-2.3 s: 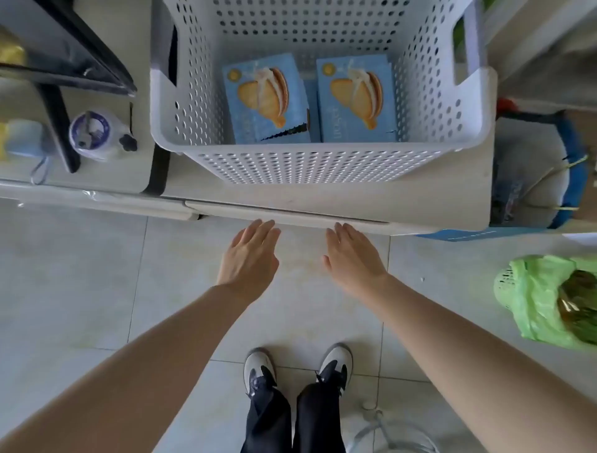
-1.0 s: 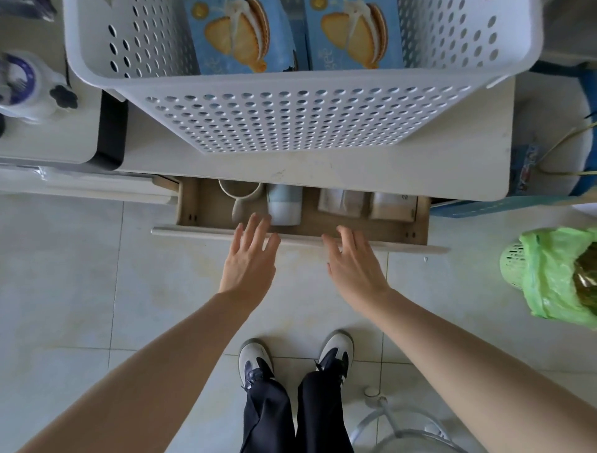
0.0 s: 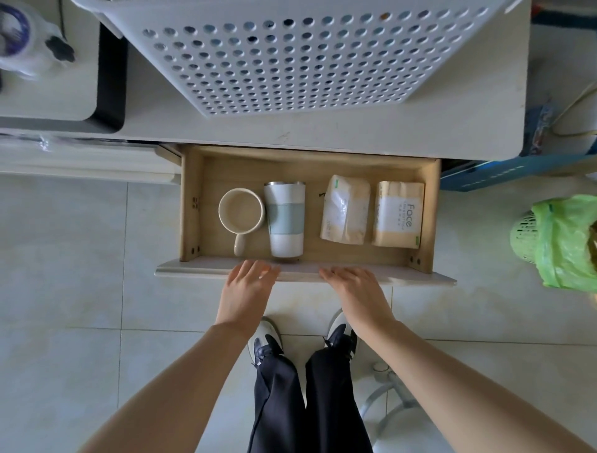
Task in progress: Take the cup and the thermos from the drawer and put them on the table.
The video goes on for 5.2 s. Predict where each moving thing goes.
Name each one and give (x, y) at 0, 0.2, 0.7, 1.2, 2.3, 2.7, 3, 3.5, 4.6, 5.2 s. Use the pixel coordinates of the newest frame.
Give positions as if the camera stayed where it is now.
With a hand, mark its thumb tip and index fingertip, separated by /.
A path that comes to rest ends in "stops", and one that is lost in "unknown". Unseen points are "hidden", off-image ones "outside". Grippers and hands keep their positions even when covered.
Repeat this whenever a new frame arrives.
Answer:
cream ribbed mug: (242, 213) (242, 213) (242, 213) (242, 221) (234, 202) (144, 208) hidden hidden hidden hidden
white and green thermos: (285, 219) (285, 219) (285, 219) (282, 225) (290, 216) (241, 233) hidden hidden hidden hidden
left hand: (259, 298)/(273, 275) (258, 306)/(272, 283) (244, 254)/(235, 250) (243, 246)/(231, 250) (225, 228)/(231, 249) (154, 265)/(166, 289) unknown
right hand: (346, 285)/(321, 261) (345, 291)/(320, 267) (307, 246)/(316, 236) (270, 215)/(305, 207) (273, 213)/(309, 194) (228, 264)/(276, 181) unknown

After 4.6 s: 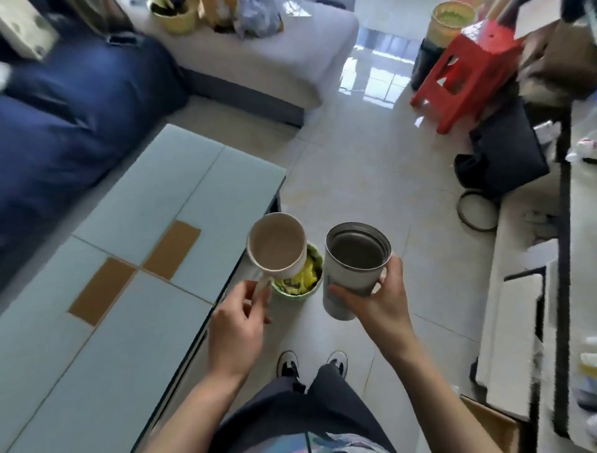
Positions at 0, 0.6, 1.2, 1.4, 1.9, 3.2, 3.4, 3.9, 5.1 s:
cream ribbed mug: (277, 246) (155, 292) (31, 384) outside outside (47, 351) (50, 351) (47, 348) (41, 348)
white and green thermos: (354, 267) (229, 244) (117, 284) (84, 297) (43, 295) (108, 246) (113, 246) stops
left hand: (268, 286)/(266, 299) (176, 322)/(188, 339) (62, 402)/(86, 413) (22, 411)/(41, 421) (11, 379)/(28, 387) (66, 357)/(77, 360) (71, 358)/(80, 360) (69, 355)/(75, 355) (36, 346)/(41, 342)
right hand: (328, 291)/(364, 250) (227, 277)/(231, 225) (123, 316)/(118, 263) (87, 326)/(88, 276) (44, 317)/(50, 280) (109, 263)/(114, 236) (114, 263)/(120, 236) (119, 262)/(124, 238) (117, 284)/(122, 269)

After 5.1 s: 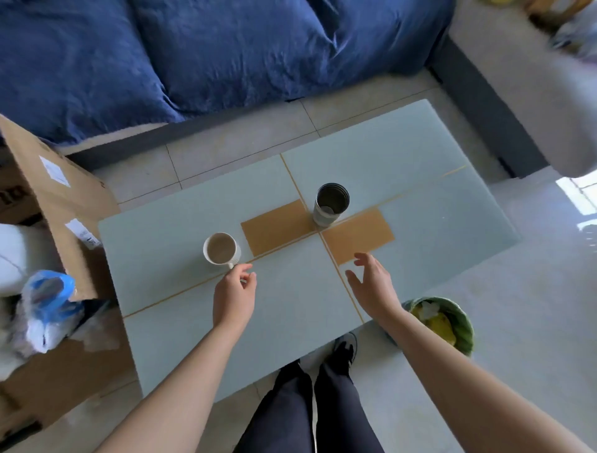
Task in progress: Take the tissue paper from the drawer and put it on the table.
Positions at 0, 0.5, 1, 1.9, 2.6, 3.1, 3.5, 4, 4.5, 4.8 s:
left hand: (250, 273)/(251, 268) (401, 330)/(400, 314) outside outside outside outside outside outside outside outside
right hand: (349, 270)/(356, 254) (463, 382)/(470, 359) outside outside outside outside outside outside outside outside

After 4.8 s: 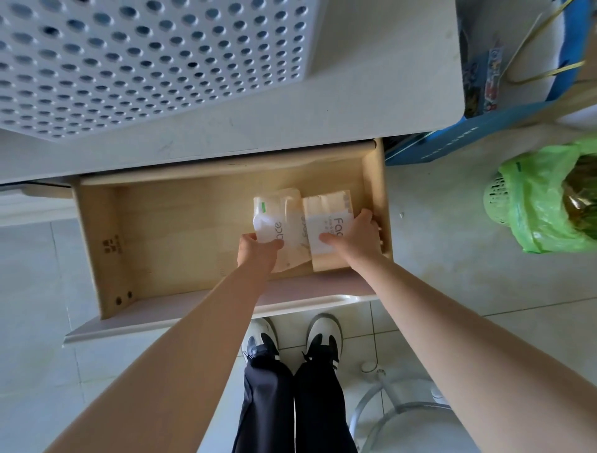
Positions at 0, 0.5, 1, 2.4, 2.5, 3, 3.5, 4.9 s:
crumpled beige tissue pack: (282, 230) (270, 241) (261, 233) hidden hidden hidden hidden hidden
neat beige tissue pack: (329, 229) (318, 240) (331, 237) hidden hidden hidden hidden hidden
left hand: (281, 239)/(261, 238) (275, 255)/(258, 244) (252, 243)/(237, 234) unknown
right hand: (317, 236)/(356, 218) (311, 242)/(343, 230) (317, 233)/(337, 231) unknown

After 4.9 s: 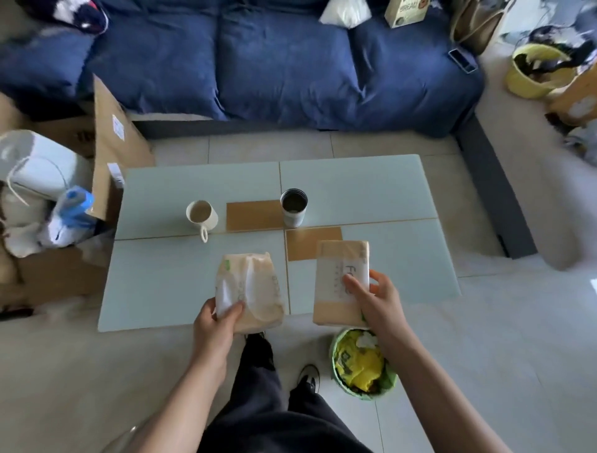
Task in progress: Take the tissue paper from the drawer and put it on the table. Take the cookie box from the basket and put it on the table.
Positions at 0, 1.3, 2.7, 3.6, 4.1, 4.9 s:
crumpled beige tissue pack: (249, 291) (247, 215) (245, 213) (247, 209) (247, 209) hidden
neat beige tissue pack: (341, 282) (322, 215) (322, 206) (319, 203) (319, 203) hidden
left hand: (241, 303)/(235, 299) (242, 217)/(235, 217) (238, 212)/(235, 218) (238, 194)/(240, 190) (293, 257)/(302, 252) outside
right hand: (345, 277)/(357, 271) (320, 212)/(337, 208) (323, 201)/(332, 202) (327, 219)/(337, 212) (339, 326)/(356, 315) outside

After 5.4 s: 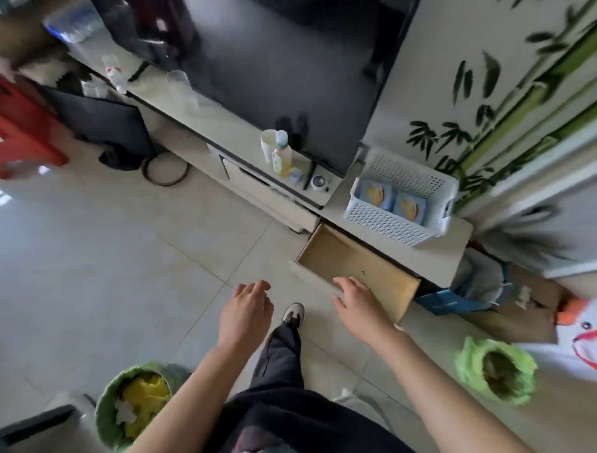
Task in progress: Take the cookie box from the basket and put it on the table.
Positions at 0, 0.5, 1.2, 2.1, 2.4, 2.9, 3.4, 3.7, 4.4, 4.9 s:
wooden drawer with white front: (354, 276) (354, 276) (354, 276) (357, 273) (361, 267) (364, 262) (367, 252) (368, 251) (391, 236) hidden
left hand: (264, 294)/(266, 284) (328, 235)/(333, 232) (326, 258)/(329, 260) (321, 279)/(324, 279) (330, 263)/(333, 264) (335, 256)/(336, 257) (348, 243)/(346, 238) (346, 242)/(339, 237) (370, 230)/(374, 230) (388, 198)/(392, 199)
right hand: (335, 293)/(335, 279) (385, 262)/(390, 254) (382, 287)/(376, 289) (372, 310)/(371, 311) (387, 298)/(384, 300) (391, 292)/(386, 291) (400, 275)/(393, 272) (398, 276)/(392, 274) (413, 254)/(414, 253) (428, 217)/(429, 214)

